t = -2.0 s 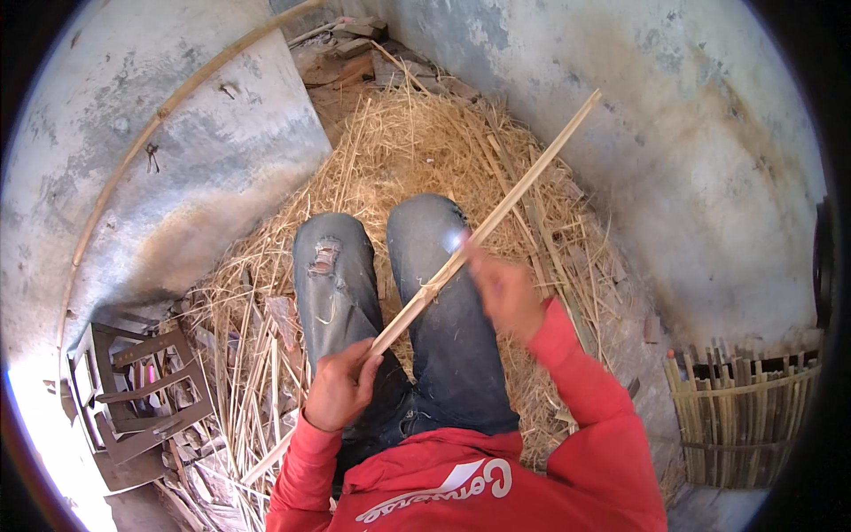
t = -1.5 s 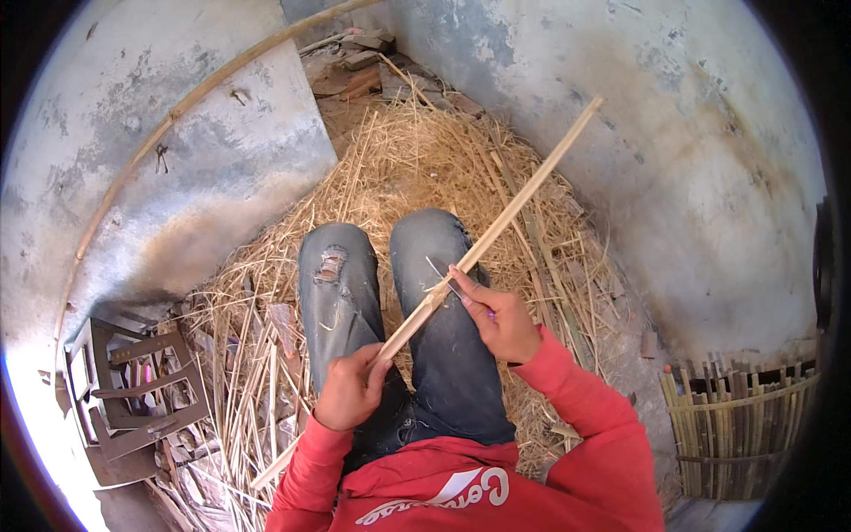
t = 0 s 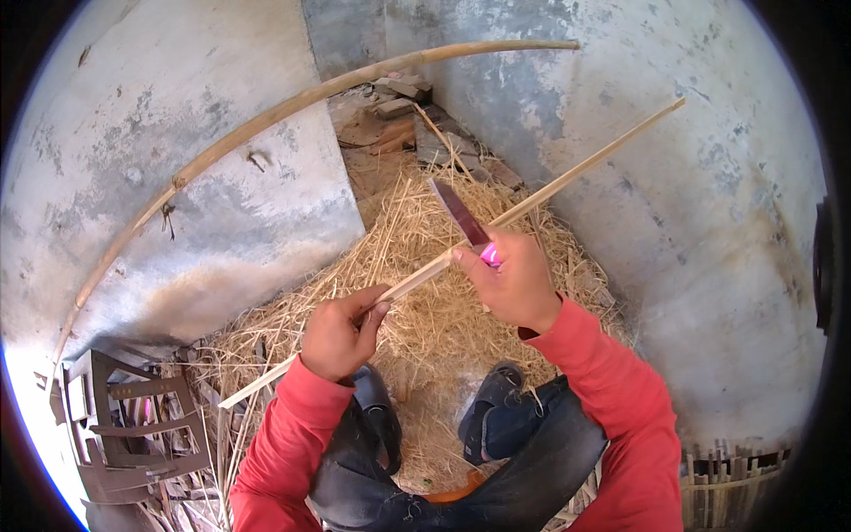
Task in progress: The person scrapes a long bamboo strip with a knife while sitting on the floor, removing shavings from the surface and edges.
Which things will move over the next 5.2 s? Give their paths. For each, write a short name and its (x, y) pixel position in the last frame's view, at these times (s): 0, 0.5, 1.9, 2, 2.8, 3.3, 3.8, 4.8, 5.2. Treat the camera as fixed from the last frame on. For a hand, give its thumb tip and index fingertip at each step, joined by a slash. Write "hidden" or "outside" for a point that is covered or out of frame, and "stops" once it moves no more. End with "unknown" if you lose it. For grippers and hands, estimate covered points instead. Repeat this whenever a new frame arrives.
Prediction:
long flat bamboo strip: (439, 266) (415, 302) (386, 289) (384, 296) (398, 297) (377, 273) (394, 286) (385, 277) (398, 283)
knife with pink handle: (476, 235) (427, 273) (401, 280) (396, 287) (421, 265) (465, 204) (463, 215) (535, 185) (567, 167)
left hand: (385, 303)/(387, 292) (409, 311)/(404, 300) (385, 305)/(371, 308) (385, 308)/(371, 311) (399, 311)/(386, 305) (363, 301)/(355, 290) (378, 312)/(374, 301) (367, 308)/(352, 310) (370, 320)/(363, 305)
right hand: (458, 254)/(469, 257) (418, 296)/(433, 304) (413, 295)/(396, 261) (407, 297)/(389, 263) (399, 289)/(413, 284) (467, 217)/(459, 200) (470, 232)/(466, 226) (531, 187)/(520, 202) (569, 174)/(559, 206)

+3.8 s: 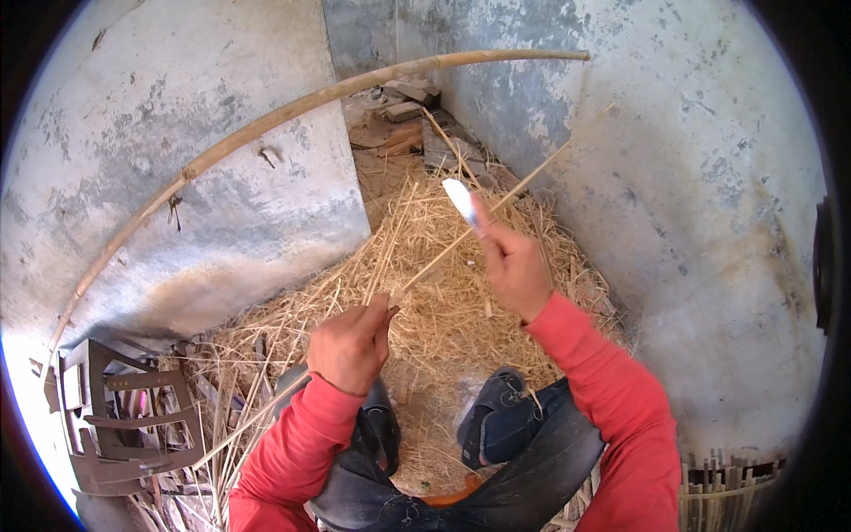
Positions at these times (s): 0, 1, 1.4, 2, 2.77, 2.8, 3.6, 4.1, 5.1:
long flat bamboo strip: (404, 287) (395, 278) (408, 285) (403, 296) (390, 298) (393, 305) (398, 293) (410, 285) (391, 275)
knife with pink handle: (473, 219) (544, 193) (575, 176) (580, 190) (508, 222) (494, 233) (485, 245) (542, 200) (424, 278)
left hand: (388, 313)/(384, 302) (376, 308)/(361, 310) (379, 320)/(373, 305) (376, 332)/(371, 322) (363, 328)/(359, 313) (366, 329)/(362, 315) (365, 326)/(360, 312) (378, 321)/(371, 309) (370, 309)/(362, 307)
right hand: (480, 237)/(476, 230) (540, 195)/(529, 209) (577, 183)/(565, 214) (581, 185)/(581, 221) (522, 222)/(524, 253) (510, 232)/(514, 261) (501, 237)/(507, 268) (537, 208)/(534, 239) (443, 275)/(453, 307)

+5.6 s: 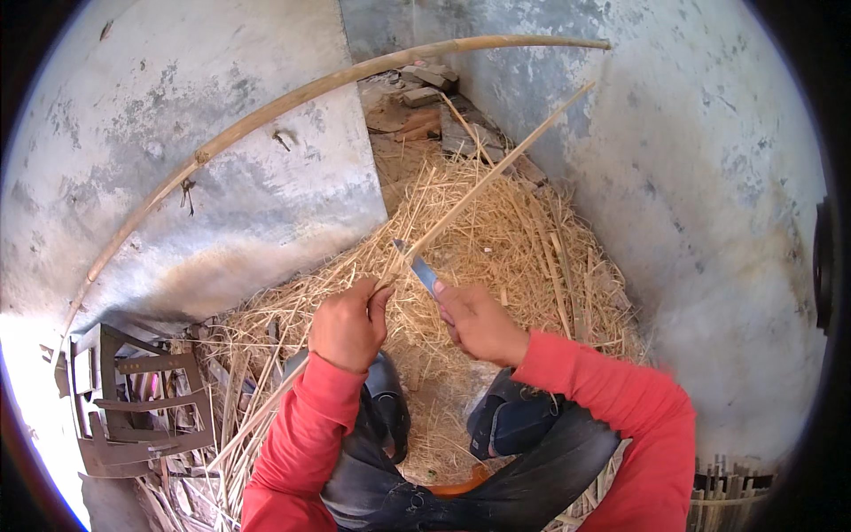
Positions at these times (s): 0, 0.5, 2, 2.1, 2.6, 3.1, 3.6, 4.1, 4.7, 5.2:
long flat bamboo strip: (403, 261) (425, 283) (415, 289) (415, 287) (415, 285) (400, 264) (400, 278) (400, 261) (429, 278) (428, 278)
knife with pink handle: (429, 281) (473, 240) (529, 207) (530, 205) (533, 203) (461, 246) (455, 248) (501, 223) (557, 192) (554, 194)
left hand: (383, 290)/(376, 292) (401, 303)/(407, 285) (402, 304)/(389, 304) (401, 303)/(388, 301) (416, 303)/(400, 289) (391, 283)/(373, 281) (402, 292)/(381, 286) (363, 306)/(349, 297) (404, 305)/(385, 296) (401, 303)/(383, 297)
right hand: (442, 279)/(455, 313) (449, 262)/(464, 282) (484, 236)/(518, 246) (484, 231)/(520, 238) (499, 225)/(516, 229) (470, 256)/(483, 276) (451, 257)/(475, 285) (595, 193)/(579, 223) (515, 209)/(519, 211) (527, 213)/(530, 226)

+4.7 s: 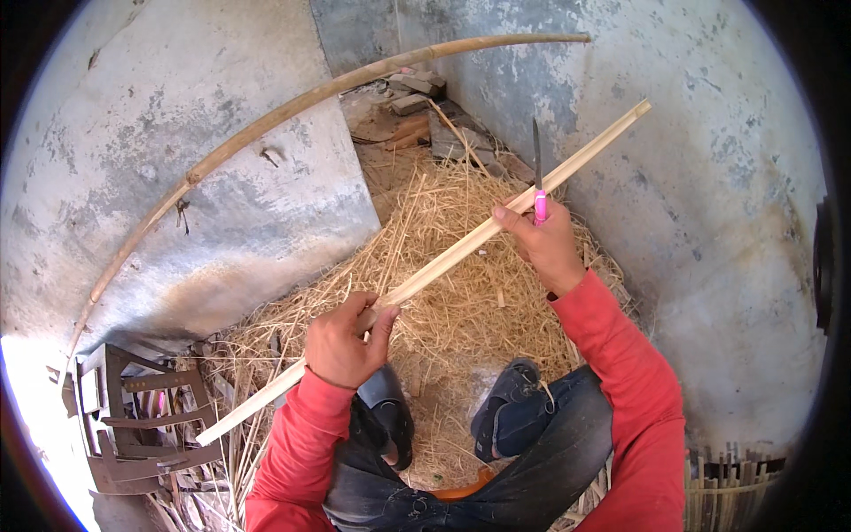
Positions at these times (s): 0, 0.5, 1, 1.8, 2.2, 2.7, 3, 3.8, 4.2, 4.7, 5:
long flat bamboo strip: (415, 283) (414, 283) (410, 272) (400, 285) (385, 274) (393, 267) (368, 283) (415, 276) (413, 285) (390, 267) (416, 345)
knife with pink handle: (539, 189) (535, 191) (600, 179) (527, 218) outside (355, 233) (305, 298) (356, 13) (259, 298) (270, 281) (474, 268)
left hand: (392, 311)/(373, 303) (389, 309)/(371, 304) (328, 325)/(313, 323) (368, 308)/(351, 318) (371, 291)/(355, 298) (383, 279)/(365, 286) (385, 284)/(370, 287) (404, 287)/(387, 288) (411, 290)/(391, 295) (400, 277)/(378, 283) (417, 351)/(390, 363)
right hand: (496, 210)/(502, 211) (509, 212)/(514, 225) (571, 179)/(576, 200) (502, 220)/(502, 242) outside (390, 211)/(397, 198) (339, 274)/(349, 259) (397, 11)/(406, 5) (282, 254)/(290, 244) (305, 242)/(313, 230) (497, 292)/(488, 267)

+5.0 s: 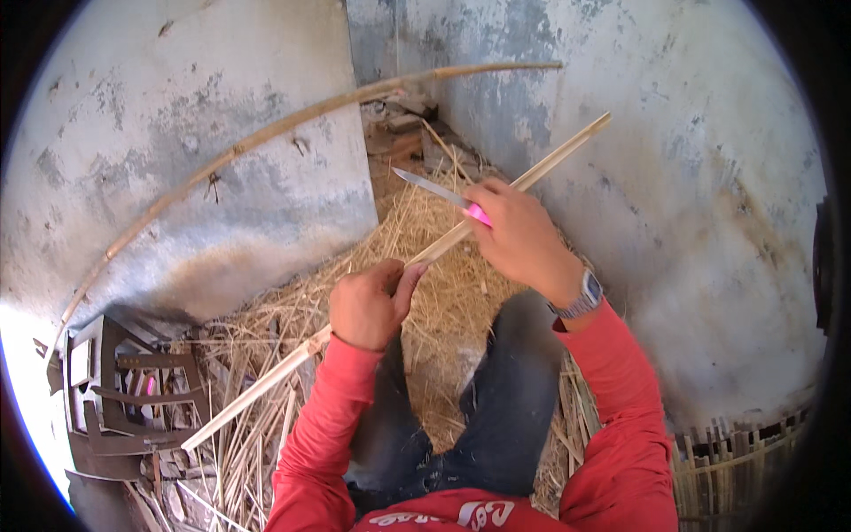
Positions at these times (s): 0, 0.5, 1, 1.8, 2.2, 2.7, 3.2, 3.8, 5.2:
long flat bamboo strip: (420, 261) (441, 399) (448, 371) (434, 385) (441, 385) (449, 380) (456, 373) (443, 384) (454, 378)
knife with pink handle: (460, 202) (553, 308) (516, 356) (572, 279) (555, 294) (478, 349) (519, 335) (568, 296) (545, 319)
left hand: (421, 266)/(398, 284) (417, 415)/(410, 415) (431, 388)/(430, 381) (401, 419)/(399, 405) (412, 414)/(409, 402) (440, 396)/(437, 382) (448, 394)/(441, 372) (399, 426)/(395, 416) (420, 419)/(416, 413)
right hand: (475, 217)/(469, 203) (543, 303)/(540, 293) (509, 356)/(507, 341) (570, 289)/(573, 262) (558, 307)/(553, 290) (499, 375)/(489, 355) (531, 353)/(525, 327) (565, 298)/(575, 274) (545, 328)/(545, 299)

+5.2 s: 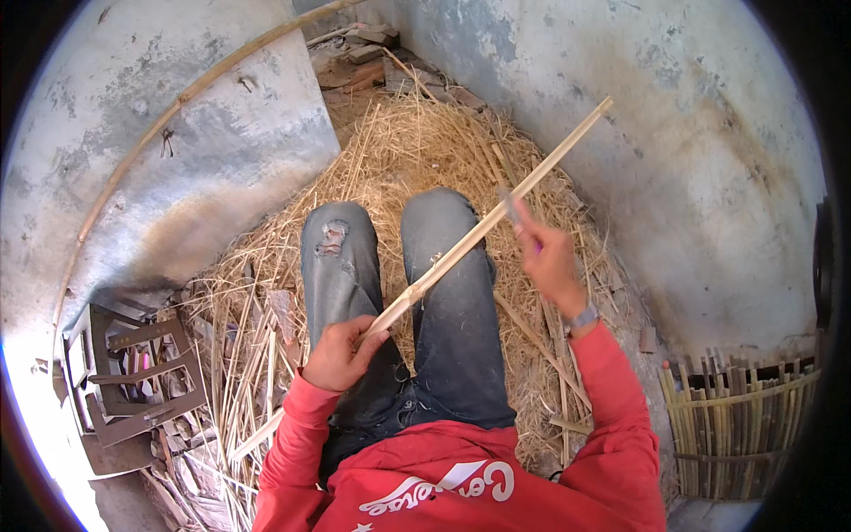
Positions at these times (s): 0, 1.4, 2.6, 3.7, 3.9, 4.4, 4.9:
long flat bamboo strip: (420, 287) (432, 288) (438, 284) (441, 283) (444, 278) stops
knife with pink handle: (519, 221) (539, 266) (460, 274) (522, 207) (518, 210) (504, 201) (508, 202)
left hand: (386, 335)/(383, 329) (393, 333)/(393, 327) (406, 325)/(405, 306) (408, 320)/(406, 305) (408, 320)/(408, 304) (411, 318)/(411, 304) (414, 315)/(412, 301)
right hand: (519, 231)/(517, 198) (535, 248)/(524, 220) (476, 288)/(471, 259) (525, 223)/(524, 252) (525, 219)/(523, 246) (501, 225)/(500, 247) (514, 212)/(516, 246)

